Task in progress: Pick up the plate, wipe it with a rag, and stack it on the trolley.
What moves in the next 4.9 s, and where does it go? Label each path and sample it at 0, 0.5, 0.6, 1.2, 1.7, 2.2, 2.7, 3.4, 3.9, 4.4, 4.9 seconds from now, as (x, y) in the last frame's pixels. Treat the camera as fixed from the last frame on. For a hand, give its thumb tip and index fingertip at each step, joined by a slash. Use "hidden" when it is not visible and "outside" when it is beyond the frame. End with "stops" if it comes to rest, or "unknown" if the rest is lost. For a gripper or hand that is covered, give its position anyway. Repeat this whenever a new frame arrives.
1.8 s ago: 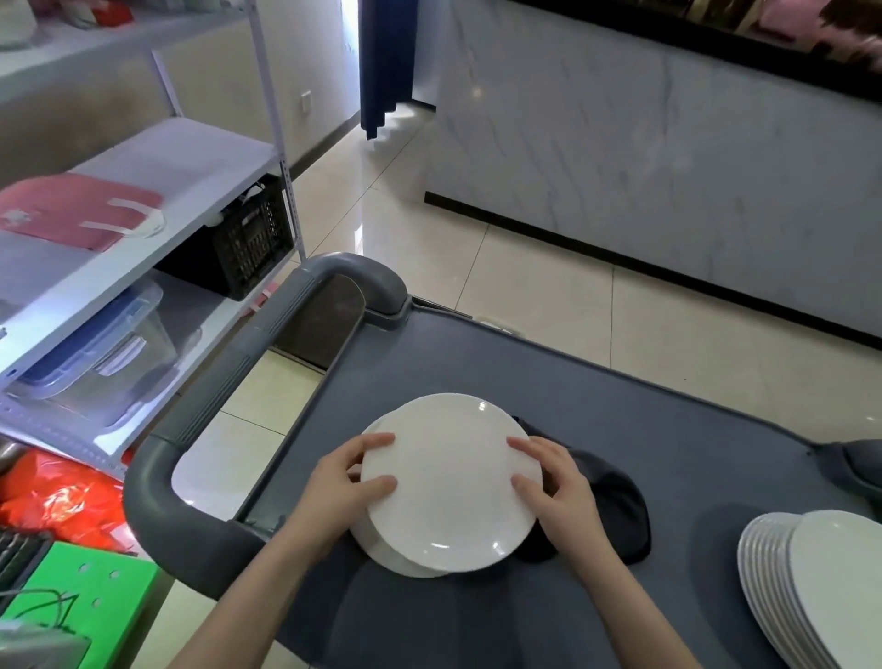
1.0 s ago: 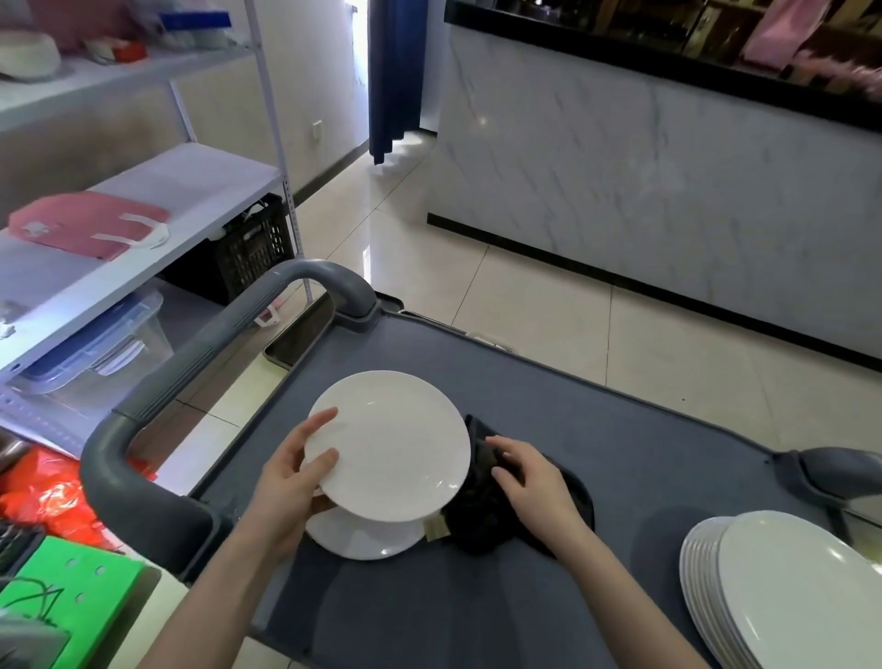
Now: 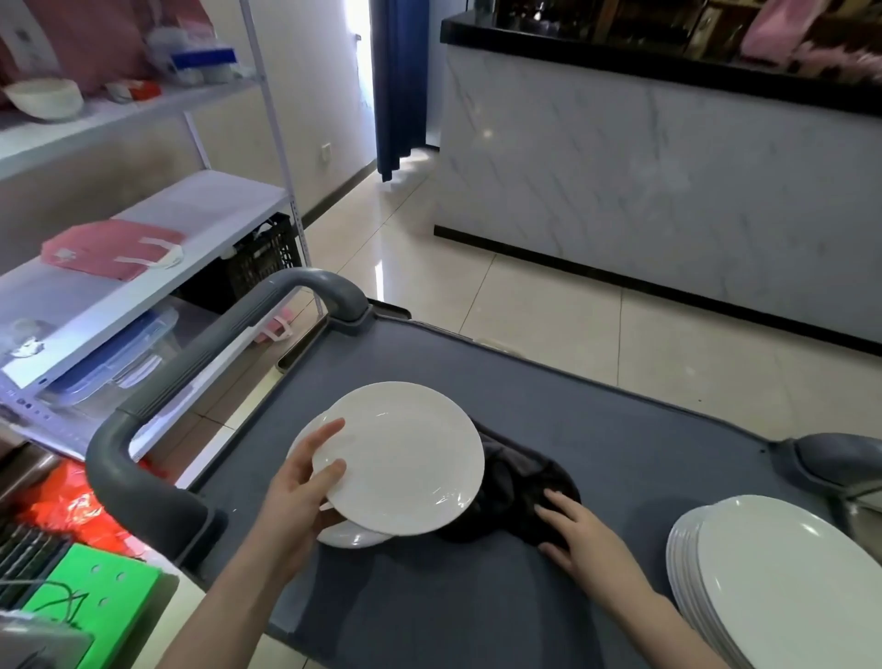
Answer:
white round plate: (397, 458) (431, 455) (433, 455) (464, 435) (505, 428) (482, 447) (456, 453) (455, 461) (463, 463) (484, 484) (475, 457)
black and yellow rag: (510, 490) (510, 490) (536, 497) (608, 499) (541, 470) (495, 493) (500, 482) (511, 491) (520, 463) (534, 434) (551, 479)
left hand: (344, 461)/(345, 423) (375, 454)/(377, 417) (376, 454)/(379, 417) (405, 431)/(407, 391) (445, 418)/(443, 368) (430, 433)/(412, 381) (403, 439)/(384, 384) (412, 448)/(402, 405) (432, 449)/(424, 407) (440, 466)/(439, 414) (428, 455)/(420, 395)
right hand: (536, 540)/(531, 499) (561, 577)/(557, 547) (564, 559)/(560, 546) (685, 368)/(665, 375) (502, 496)/(479, 450) (471, 502)/(450, 453) (454, 512)/(415, 469) (452, 547)/(433, 497) (436, 492)/(425, 444) (509, 455)/(514, 409) (518, 528)/(503, 486)

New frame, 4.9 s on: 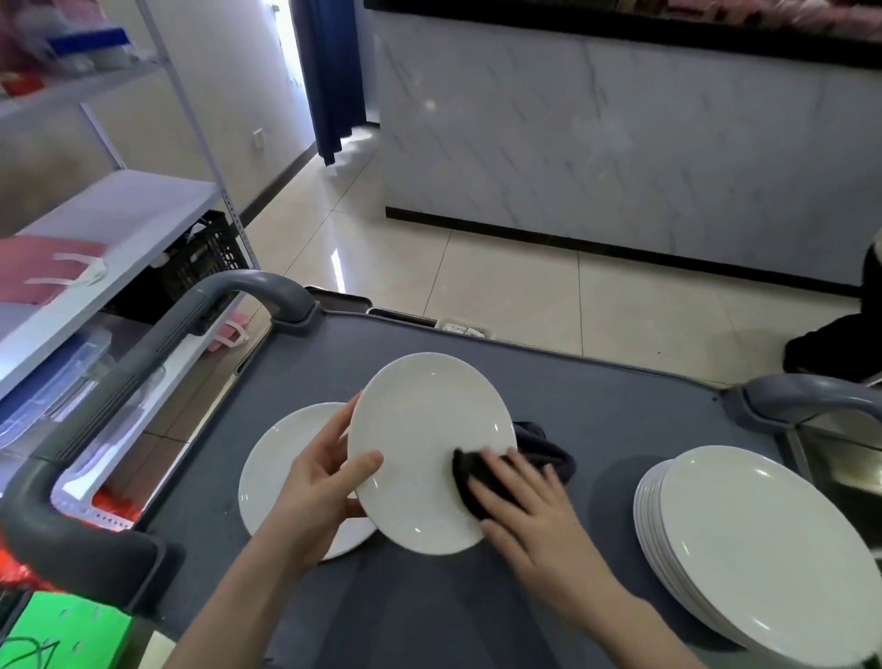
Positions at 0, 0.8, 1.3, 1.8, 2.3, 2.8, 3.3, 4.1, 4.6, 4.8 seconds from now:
white round plate: (433, 454) (469, 442) (461, 464) (466, 464) (481, 462) (487, 461) (494, 460) (506, 470) (501, 467) (496, 467)
black and yellow rag: (510, 466) (557, 466) (531, 472) (520, 477) (527, 482) (529, 487) (534, 491) (534, 495) (539, 493) (528, 492)
left hand: (382, 460)/(369, 397) (403, 439)/(414, 379) (431, 448)/(477, 421) (459, 455)/(493, 426) (447, 440)/(472, 420) (446, 436)/(453, 440) (465, 429)/(474, 428) (514, 439)/(514, 440) (461, 441)/(462, 447) (479, 443)/(485, 442)
right hand: (485, 517)/(466, 477) (558, 434)/(547, 409) (544, 448)/(522, 420) (527, 442)/(506, 419) (545, 453)/(531, 424) (547, 449)/(533, 422) (570, 464)/(535, 415) (536, 454)/(515, 426) (566, 463)/(540, 428) (542, 465)/(521, 439)

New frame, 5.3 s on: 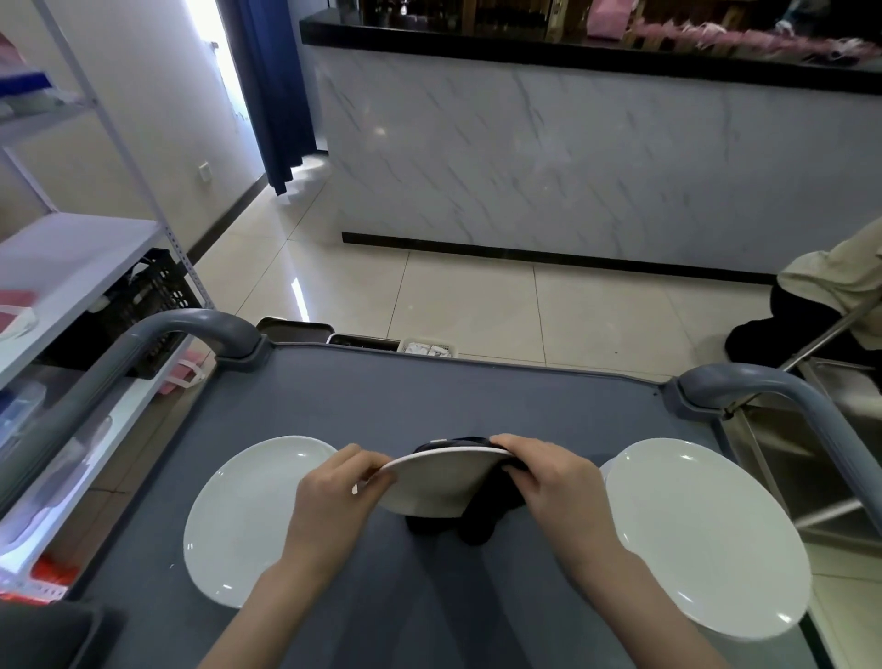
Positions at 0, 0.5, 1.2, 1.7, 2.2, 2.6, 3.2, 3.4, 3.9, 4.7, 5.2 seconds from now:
white round plate: (437, 480) (434, 481) (440, 482) (438, 487) (443, 487) (438, 486) (428, 500) (431, 503) (419, 519) (354, 504) (339, 498)
black and yellow rag: (484, 499) (483, 498) (488, 499) (480, 503) (474, 505) (478, 504) (467, 477) (467, 480) (483, 486) (439, 460) (438, 472)
left hand: (389, 467)/(390, 477) (385, 479)/(390, 482) (396, 477)/(400, 481) (416, 472)/(420, 465) (446, 462)/(448, 460) (416, 463)/(419, 464) (406, 484)/(403, 484) (413, 477)/(403, 478) (386, 529)/(378, 484) (313, 544)/(299, 470) (306, 537)/(285, 460)
right hand: (514, 473)/(494, 444) (505, 472)/(487, 446) (515, 477)/(499, 447) (498, 482)/(480, 452) (484, 487)/(464, 455) (498, 490)/(482, 458) (486, 518)/(474, 484) (489, 536)/(474, 492) (518, 511)/(502, 492) (346, 478)/(336, 430) (326, 501)/(318, 447)

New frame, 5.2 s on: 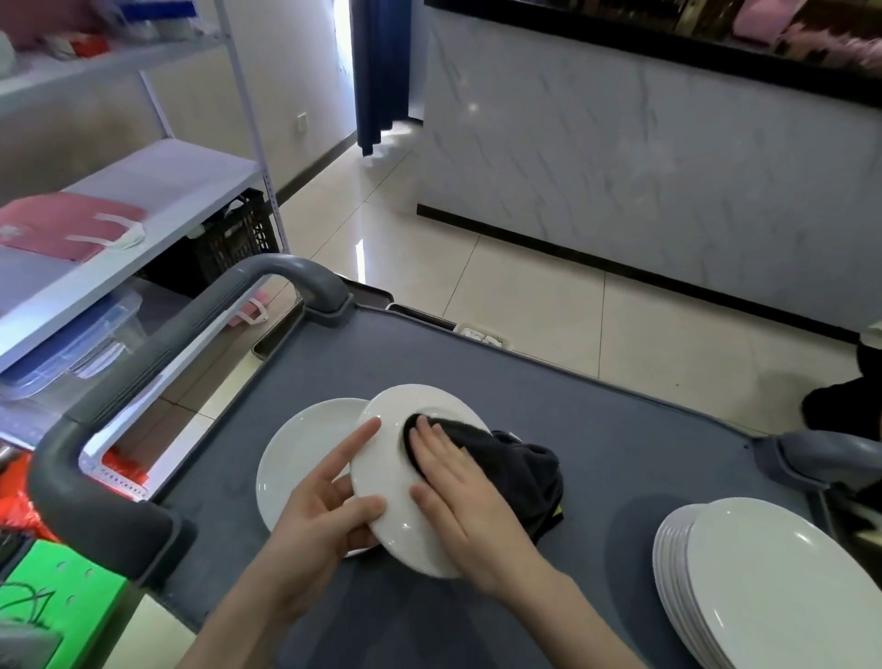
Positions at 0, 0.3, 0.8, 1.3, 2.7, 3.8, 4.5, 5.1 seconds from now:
white round plate: (425, 480) (427, 488) (416, 491) (380, 434) (693, 553) (771, 606) (763, 606) (793, 604)
black and yellow rag: (507, 473) (524, 472) (512, 451) (478, 481) (497, 500) stops
left hand: (389, 511)/(378, 428) (380, 515)/(366, 410) (365, 515)/(357, 417) (339, 450)/(330, 379) (621, 469)/(631, 460) (701, 536)/(752, 542) (703, 542)/(720, 537) (411, 464)/(426, 452)
right hand: (415, 480)/(412, 424) (452, 425)/(453, 383) (427, 419)/(420, 384) (359, 518)/(376, 456) (851, 623)/(827, 626) outside outside (540, 502)/(536, 474)

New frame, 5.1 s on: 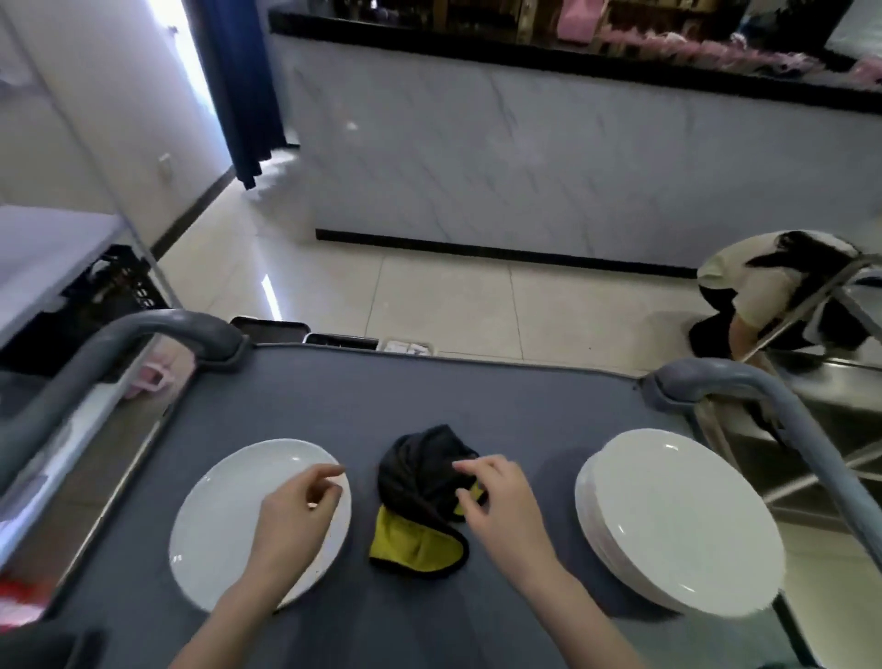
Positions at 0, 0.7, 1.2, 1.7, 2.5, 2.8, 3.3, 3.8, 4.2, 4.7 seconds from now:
white round plate: (259, 526) (278, 527) (298, 485) (310, 478) (337, 463) (366, 452) (372, 476) (365, 488) (370, 491) (359, 474)
black and yellow rag: (423, 499) (423, 499) (423, 499) (423, 500) (427, 478) (411, 500) (412, 437) (421, 459) (402, 454) (414, 473)
left hand: (334, 488)/(346, 473) (192, 550)/(197, 493) (219, 514)/(211, 453) (249, 512)/(236, 458) (292, 505)/(254, 437) (322, 488)/(282, 412) (331, 495)/(293, 420) (317, 514)/(280, 431) (328, 506)/(299, 421) (317, 507)/(289, 416)
right hand: (460, 487)/(452, 463) (325, 517)/(331, 474) (358, 471)/(358, 431) (407, 485)/(409, 453) (415, 453)/(404, 443) (353, 543)/(327, 491) (329, 493)/(302, 438) (405, 508)/(386, 460) (328, 515)/(301, 460) (417, 515)/(398, 471)

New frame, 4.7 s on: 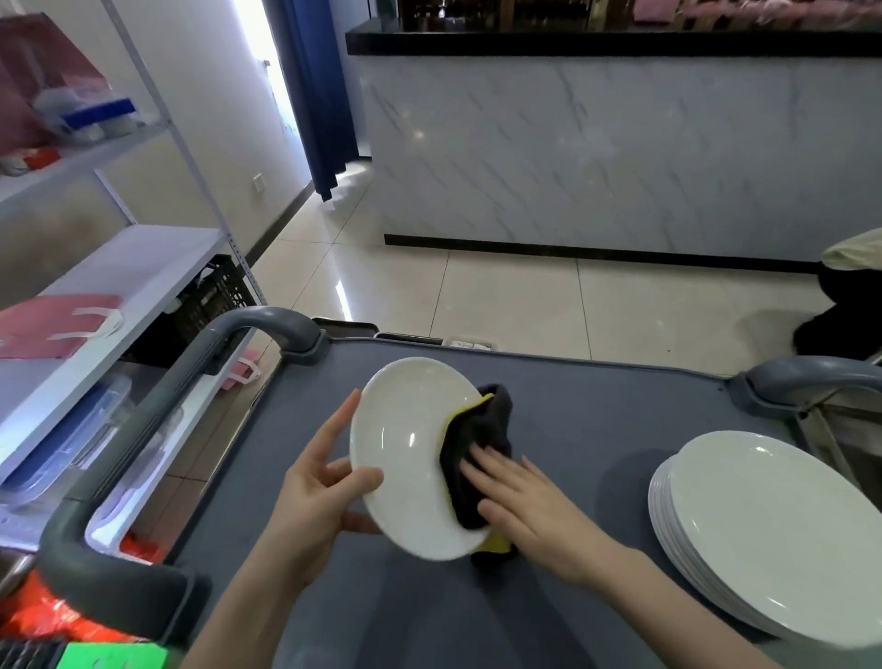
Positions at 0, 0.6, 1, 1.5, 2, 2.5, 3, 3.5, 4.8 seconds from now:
white round plate: (423, 458) (418, 446) (442, 445) (431, 471) (454, 462) (448, 454) (452, 480) (470, 468) (470, 476)
black and yellow rag: (475, 462) (464, 444) (487, 444) (469, 454) (509, 448) (524, 456) (497, 447) (504, 438) (500, 440)
left hand: (385, 482)/(361, 398) (388, 454)/(366, 379) (395, 469)/(379, 374) (396, 466)/(382, 388) (391, 473)/(400, 395) (386, 452)/(408, 401) (425, 447)/(446, 439) (444, 444)/(451, 431) (437, 443)/(437, 440)
right hand: (479, 501)/(460, 458) (425, 529)/(399, 478) (477, 460)/(473, 411) (438, 531)/(408, 491) (510, 455)/(499, 434) (526, 430)/(516, 400) (527, 460)/(496, 430) (538, 451)/(510, 424) (542, 460)/(512, 429)

